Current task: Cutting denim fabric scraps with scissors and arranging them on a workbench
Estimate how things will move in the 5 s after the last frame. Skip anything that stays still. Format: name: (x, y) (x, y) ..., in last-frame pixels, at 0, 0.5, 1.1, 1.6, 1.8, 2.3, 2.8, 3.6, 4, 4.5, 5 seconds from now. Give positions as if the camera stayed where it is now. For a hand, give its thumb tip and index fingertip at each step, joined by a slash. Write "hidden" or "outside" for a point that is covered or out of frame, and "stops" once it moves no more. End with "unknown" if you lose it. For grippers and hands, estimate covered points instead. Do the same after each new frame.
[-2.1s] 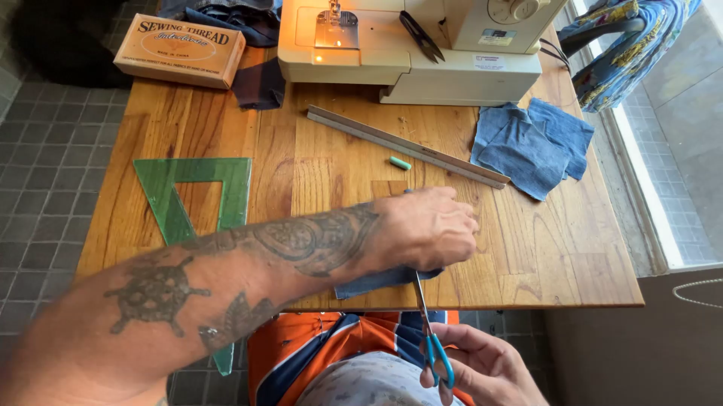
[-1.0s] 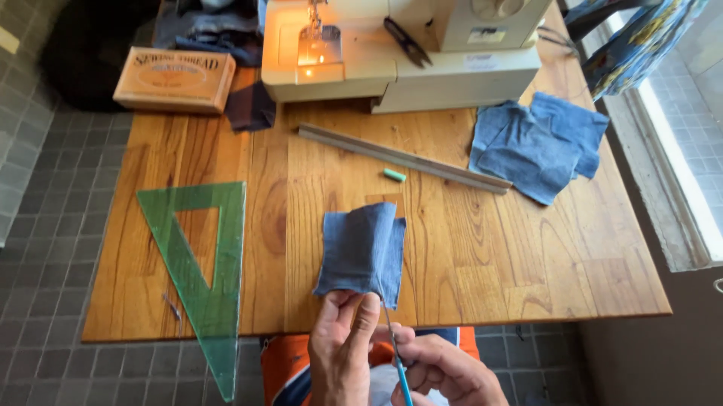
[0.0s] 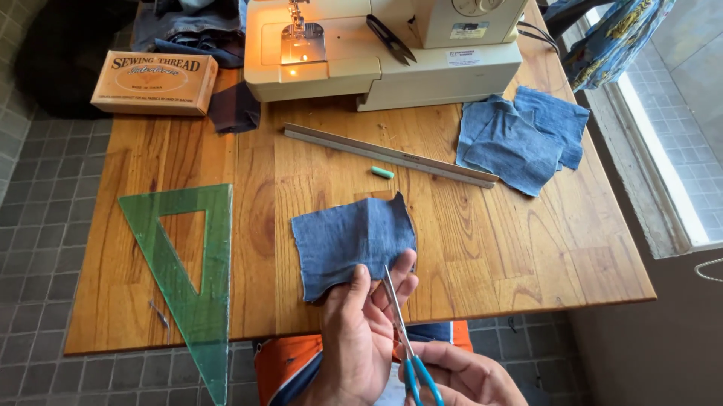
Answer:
scissors with teal handles: (406, 342) (404, 341) (404, 336) (403, 329) (402, 331) (405, 322) (400, 310) (402, 288) (405, 277) (407, 265) (407, 244)
blue denim square, trimmed: (350, 245) (352, 244) (347, 248) (353, 254) (352, 252) (357, 258) stops
left hand: (362, 266)/(380, 279) (388, 270)/(399, 278) (373, 269)/(391, 281) (377, 276)/(395, 303) (376, 277)/(393, 287) (381, 283)/(404, 302) (382, 286)/(388, 319) (384, 297)/(399, 312) (381, 304)/(395, 308) (379, 306)/(391, 298) (381, 304)/(399, 297)
right hand: (420, 385)/(395, 348) (417, 385)/(396, 344) (419, 376)/(396, 341) (414, 365)/(393, 339) (407, 374)/(393, 341) (415, 358)/(394, 330) (417, 345)/(392, 317) (418, 323)/(389, 297) (419, 311)/(391, 285) (419, 297)/(392, 272) (418, 272)/(393, 256)

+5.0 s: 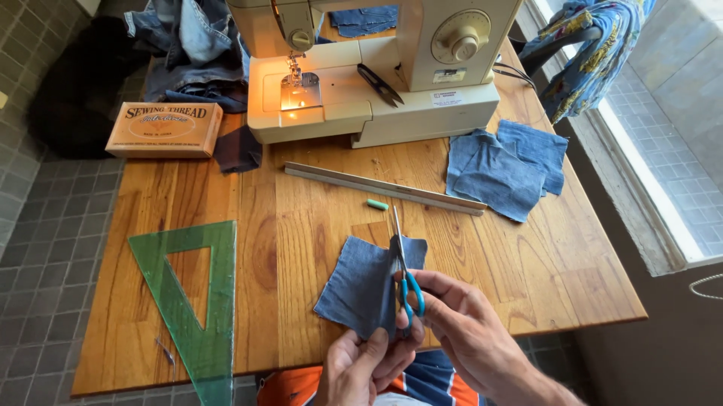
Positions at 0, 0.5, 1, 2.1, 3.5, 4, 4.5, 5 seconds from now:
scissors with teal handles: (404, 268) (450, 232) (464, 256) stops
blue denim square, trimmed: (361, 285) (367, 297) (305, 267) stops
narrow denim offcut: (413, 259) (431, 295) (430, 337) hidden hidden hidden hidden hidden
light blue denim square: (495, 175) (495, 175) (495, 175) (495, 175) (394, 288) (378, 281) stops
wrinkled blue denim scrap: (537, 152) (537, 152) (537, 152) (537, 152) (383, 237) (371, 217) stops
stack of frayed denim squares: hidden hidden hidden hidden (346, 258) (339, 228) stops
left hand: (383, 328)/(400, 320) (406, 335)/(420, 336) (422, 333)/(429, 323) (369, 307)/(357, 286) (367, 304)/(338, 258) (351, 295)/(341, 237) stops
right hand: (416, 295)/(392, 280) (455, 269)/(458, 240) (436, 346)/(411, 305) (542, 28)/(549, 28) (372, 263)/(378, 236) (354, 228)/(373, 218) stops

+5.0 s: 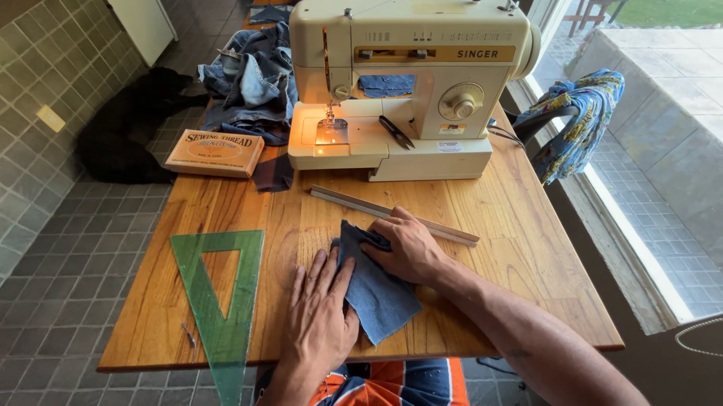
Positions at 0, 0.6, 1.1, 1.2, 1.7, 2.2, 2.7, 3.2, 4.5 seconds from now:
light blue denim square: (378, 293) (378, 294) (381, 294) (380, 294) (364, 291) stops
wrinkled blue denim scrap: (376, 239) (376, 240) (376, 240) (389, 243) (400, 231) (398, 220) (462, 223) (509, 233) (509, 233)
left hand: (352, 306)/(350, 256) (350, 308)/(351, 256) (353, 306)/(348, 255) (353, 307)/(345, 256) (343, 305)/(328, 255) (344, 315)/(329, 264) (357, 273)/(355, 248) (348, 278)/(342, 266) (250, 112)/(254, 103)
right hand: (362, 247)/(376, 242) (362, 247)/(375, 242) (359, 255)/(371, 237) (367, 260)/(379, 240) (388, 229)/(400, 207) (399, 211)/(408, 218) (473, 203)/(471, 191) (506, 230)/(541, 192) (441, 222)/(439, 213)

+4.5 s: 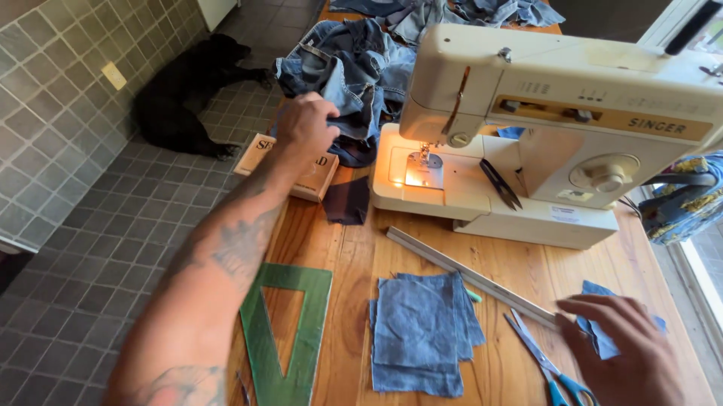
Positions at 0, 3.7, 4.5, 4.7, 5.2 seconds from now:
light blue denim square: (416, 325) (416, 325) (406, 318) (390, 354) (414, 352)
long denim patchwork strip: hidden (270, 356) (325, 380) (332, 378) (332, 378)
left hand: (332, 124)/(337, 114) (72, 253)/(50, 255) (357, 405)/(330, 330) outside/(320, 324) outside/(335, 340)
right hand: (557, 318)/(556, 306) (488, 380)/(482, 367) (410, 335)/(411, 339) outside (451, 337)/(450, 355)

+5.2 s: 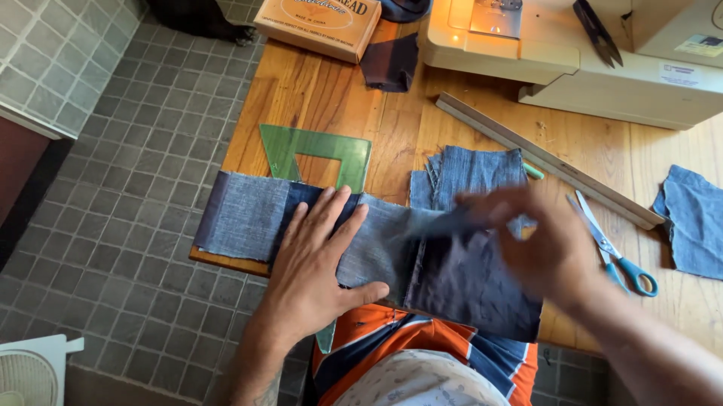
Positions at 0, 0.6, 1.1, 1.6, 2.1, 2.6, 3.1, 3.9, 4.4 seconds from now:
light blue denim square: (452, 222) (526, 274) (530, 280) (614, 275) stops
long denim patchwork strip: (361, 246) (361, 246) (363, 250) (369, 252) (380, 255) (391, 262) (408, 270) (379, 277) (333, 304)
green triangular set square: (319, 171) (319, 171) (319, 171) (319, 171) (328, 178) (330, 148) (335, 127) stops
left hand: (386, 288)/(366, 207) (377, 292)/(367, 202) (429, 273)/(438, 200) (428, 273)/(427, 200) (317, 169)/(308, 148) (333, 114)/(336, 100) (399, 176)/(392, 184) (407, 367)/(389, 356) outside/(280, 378)
right hand: (499, 206)/(496, 222) (548, 345)/(554, 323) (551, 269)/(552, 240) (529, 262)/(540, 236) (466, 269)/(468, 246) (436, 317)/(421, 293) (501, 345)/(511, 302) (447, 346)/(451, 311) (406, 338)/(411, 331)

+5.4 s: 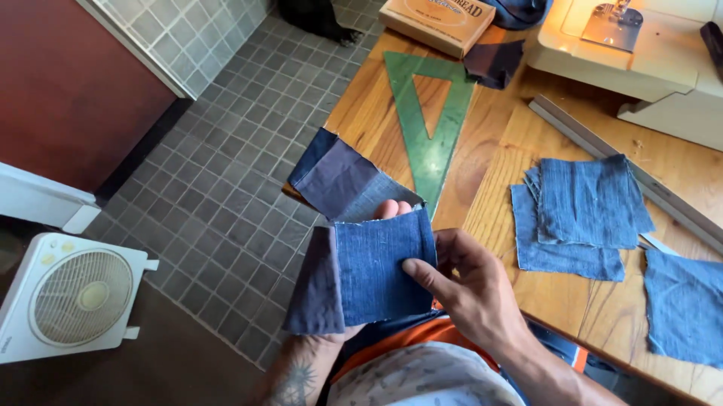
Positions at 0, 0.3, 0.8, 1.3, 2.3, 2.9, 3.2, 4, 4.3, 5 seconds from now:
long denim patchwork strip: (373, 242) (350, 245) (371, 282) (492, 248) (611, 277) (654, 285) (669, 282) (721, 284) outside (642, 283)
black thread snips: (713, 43) (713, 43) (713, 43) (713, 43) (713, 43) (713, 43) (713, 43) (713, 43) (713, 43) (720, 57)
left hand: (308, 235)/(324, 232) (304, 232)/(315, 231) (221, 217)/(248, 214) (291, 159)/(339, 145) (343, 143)/(371, 136) (352, 98)/(357, 103) (409, 128)/(416, 105) (557, 254)/(550, 239) (553, 267)/(534, 257) (523, 230)/(507, 226)
right hand: (409, 264)/(420, 254) (396, 267)/(395, 232) (438, 282)/(436, 271) (619, 282)/(624, 270) unknown

